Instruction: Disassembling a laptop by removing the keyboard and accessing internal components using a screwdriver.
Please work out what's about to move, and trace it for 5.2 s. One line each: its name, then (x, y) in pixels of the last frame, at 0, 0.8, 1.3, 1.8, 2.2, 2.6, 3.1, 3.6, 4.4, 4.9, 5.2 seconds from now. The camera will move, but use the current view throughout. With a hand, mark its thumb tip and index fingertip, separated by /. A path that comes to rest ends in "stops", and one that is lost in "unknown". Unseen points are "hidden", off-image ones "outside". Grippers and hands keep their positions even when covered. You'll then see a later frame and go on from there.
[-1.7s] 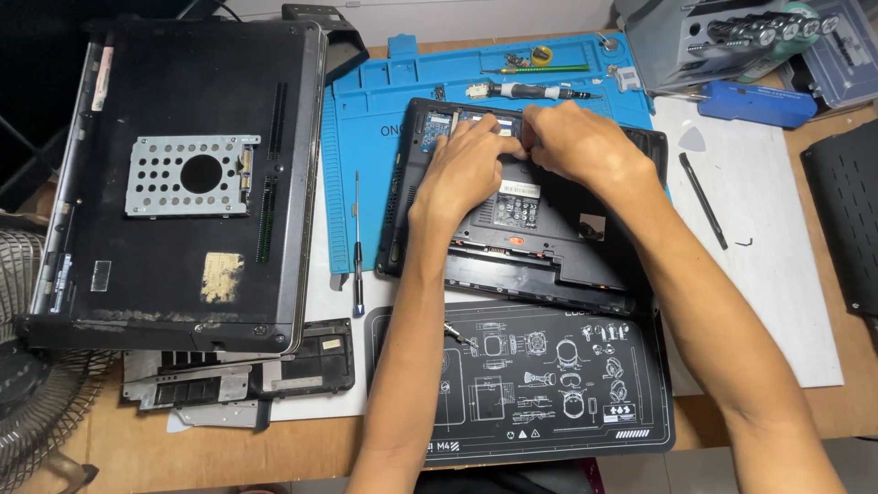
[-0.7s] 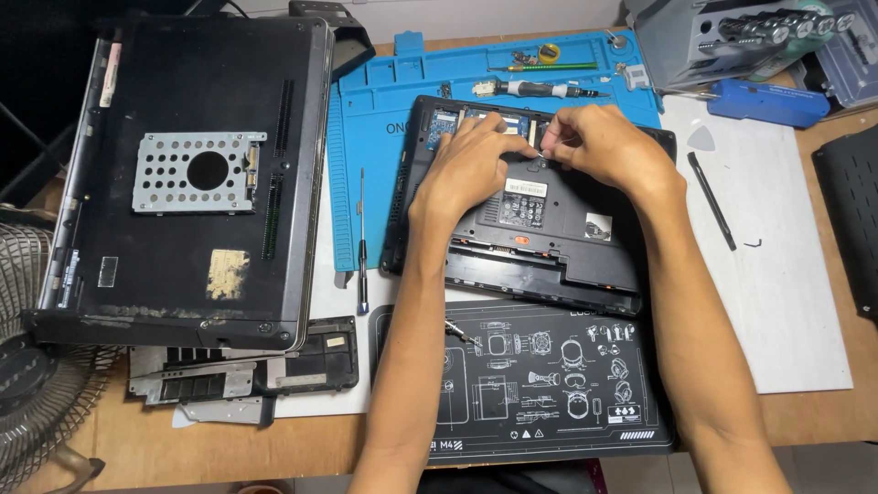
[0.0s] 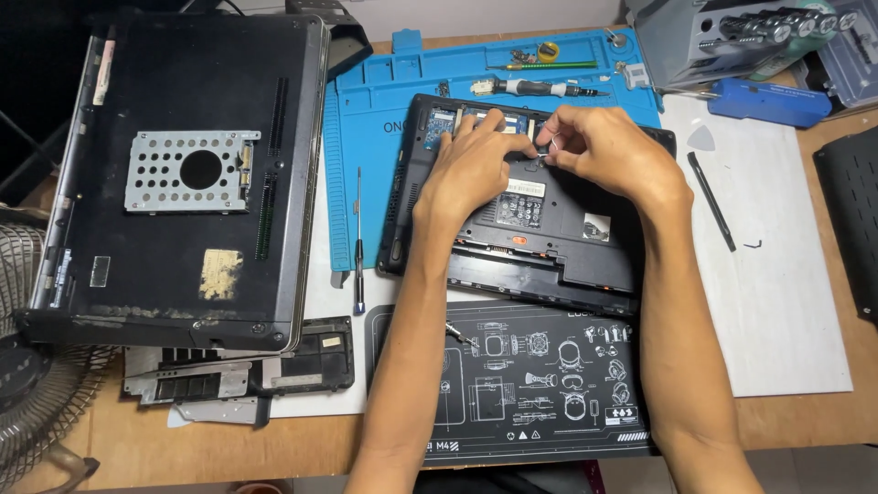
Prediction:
left hand: (496, 163)/(534, 155) (487, 160)/(534, 154) (488, 162)/(533, 151) (486, 161)/(535, 151) (481, 160)/(532, 152) (473, 166)/(526, 153) (479, 161)/(528, 152) (478, 161)/(526, 153) (496, 195)/(502, 174) (431, 314)/(430, 300) (437, 315)/(433, 287)
right hand: (551, 161)/(549, 151) (556, 143)/(553, 136) (561, 149)/(549, 138) (552, 143)/(547, 139) (553, 145)/(548, 139) (552, 141)/(537, 135) (556, 145)/(563, 127) (589, 116)/(587, 115) (512, 173)/(501, 169) (437, 308)/(421, 307) (435, 310)/(418, 310)

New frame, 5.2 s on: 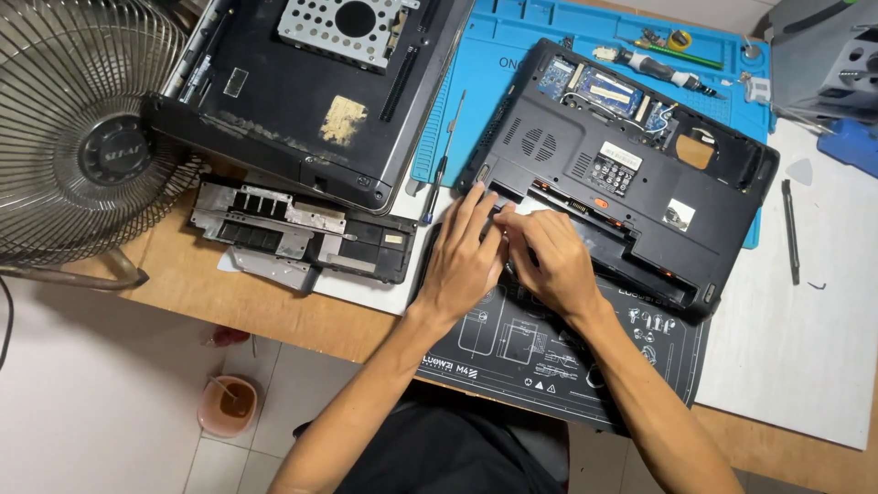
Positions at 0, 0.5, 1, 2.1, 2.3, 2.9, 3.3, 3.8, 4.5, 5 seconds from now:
black screwdriver with silver cap: hidden hidden hidden (495, 229) (547, 200) (788, 180) (779, 185) stops
left hand: (499, 242)/(507, 213) (498, 244)/(509, 214) (504, 242)/(515, 210) (469, 228)/(482, 218) (477, 228)/(484, 212) (545, 263)/(541, 234) (562, 256)/(575, 248) (634, 143)/(629, 155) (602, 54)/(599, 52) (608, 54)/(612, 52)
right hand: (510, 228)/(497, 220) (511, 228)/(498, 219) (516, 230)/(506, 221) (512, 237)/(505, 221) (557, 215)/(553, 197) (784, 180)/(786, 183) (777, 184)/(782, 182) (771, 182)/(775, 180) (780, 191)/(779, 183) (778, 189)/(779, 176)

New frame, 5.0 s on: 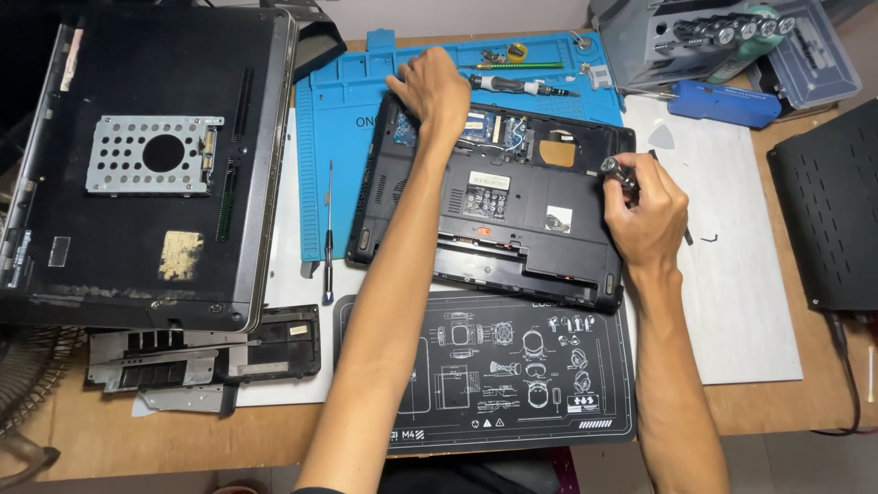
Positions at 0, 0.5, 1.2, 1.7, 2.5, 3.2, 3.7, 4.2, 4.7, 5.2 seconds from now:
black screwdriver with silver cap: (621, 177) (619, 178) (607, 84) (588, 92) (581, 99) (581, 98) (582, 100) (588, 102) (587, 100) (594, 98)
small white-labelled wireless card: hidden (465, 73) (486, 84) (512, 98) (530, 101) (534, 104) (532, 111) (539, 115) (541, 113) (546, 112)
left hand: (452, 86)/(453, 84) (469, 70)/(464, 66) (479, 81)/(490, 74) (504, 94)/(515, 84) (521, 96)/(539, 87) (523, 100)/(536, 92) (512, 104)/(512, 98) (513, 131)/(519, 135) (510, 128)/(524, 117) (498, 122)/(509, 126)
right hand: (622, 177)/(618, 165) (618, 175)/(611, 164) (587, 73)/(570, 91) (543, 90)/(543, 92) (539, 104)/(543, 105) (541, 105)/(548, 111) (541, 111)/(546, 109) (551, 115)/(552, 101) (550, 112)/(550, 104) (555, 109)/(553, 101)

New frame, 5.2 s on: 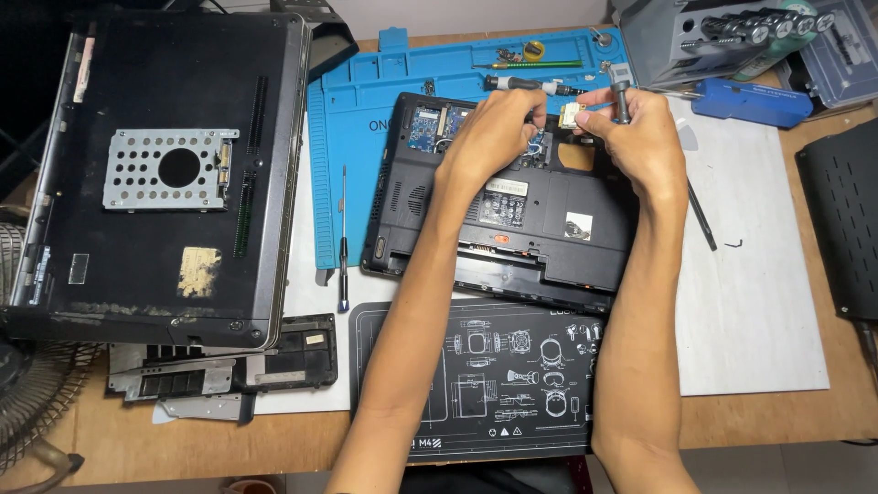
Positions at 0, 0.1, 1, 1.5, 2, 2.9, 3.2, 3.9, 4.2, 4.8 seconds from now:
black screwdriver with silver cap: (621, 103) (621, 103) (610, 107) (607, 110) (609, 109) (597, 112) (578, 113) stops
small white-labelled wireless card: (569, 117) (570, 116) (563, 119) (557, 125) (557, 126) (548, 135) (534, 133) stops
left hand: (519, 127)/(531, 132) (511, 127)/(526, 136) (496, 143)/(509, 157) (495, 140)/(512, 156) (520, 150)/(519, 159) (512, 158)/(519, 133) stops
right hand: (580, 114)/(577, 105) (580, 114)/(577, 104) (572, 124)/(570, 108) (563, 127)/(568, 116) (564, 127)/(567, 117) (556, 130)/(558, 127) (543, 132)/(547, 126) stops

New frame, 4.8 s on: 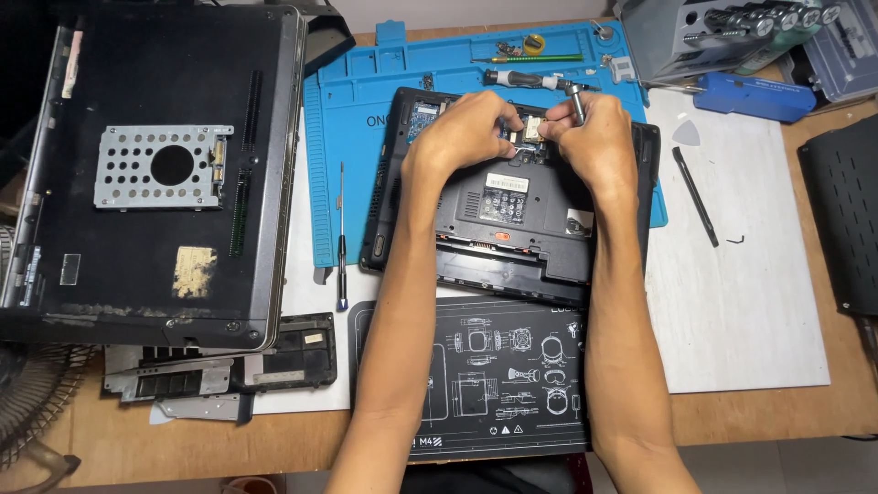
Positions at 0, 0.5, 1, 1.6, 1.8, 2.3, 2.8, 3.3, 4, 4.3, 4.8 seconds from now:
black screwdriver with silver cap: (578, 104) (578, 104) (591, 93) (559, 76) (550, 77) (527, 82) (559, 76) (599, 67) (527, 84) (520, 81) (513, 84)
left hand: (513, 153)/(519, 132) (511, 153)/(519, 131) (519, 130)/(517, 139) (381, 77)/(388, 76) (355, 83)/(368, 82) (407, 99)/(422, 83) (398, 122)/(412, 91) (474, 120)/(500, 78) (445, 76)/(454, 55) (457, 82)/(459, 62) (454, 82)/(454, 63)
right hand: (545, 126)/(549, 123) (543, 130)/(547, 120) (564, 85)/(574, 116) (555, 67)/(560, 63) (546, 67)/(559, 64) (529, 78)/(542, 81) (565, 66)/(578, 74) (613, 54)/(628, 65) (539, 84)/(543, 81) (531, 86)/(527, 85) (520, 87)/(517, 82)

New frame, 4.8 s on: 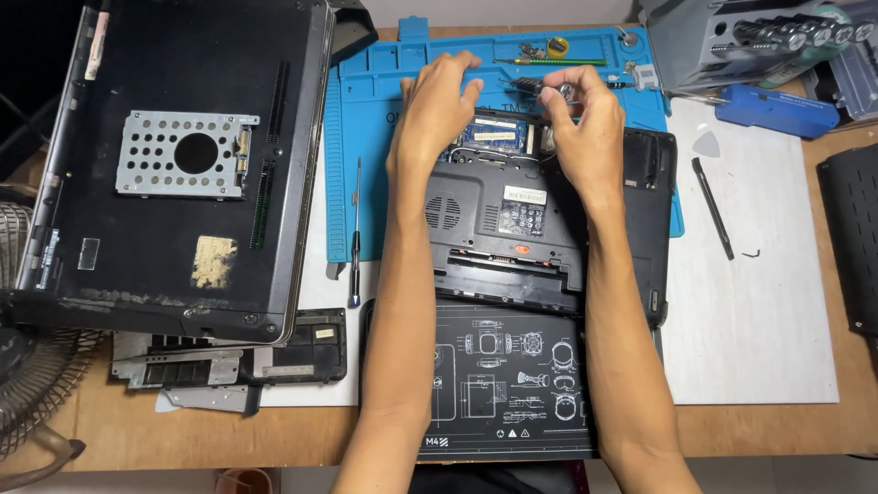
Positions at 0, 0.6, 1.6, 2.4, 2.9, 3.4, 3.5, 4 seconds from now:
black screwdriver with silver cap: (540, 88) (541, 94) (592, 84) (609, 80) (595, 81) (617, 66) (614, 66) (621, 66)
left hand: (477, 83)/(478, 63) (474, 85)/(477, 66) (539, 102)/(541, 93) (540, 92)/(537, 96) (532, 87)/(528, 85) (433, 38)/(414, 20) (444, 57)/(438, 59) (452, 94)/(459, 94)
right hand: (547, 91)/(544, 86) (548, 95)/(545, 92) (644, 60)/(622, 66) (664, 56)/(641, 62) (656, 59)/(667, 67) (685, 49)/(660, 52) stops

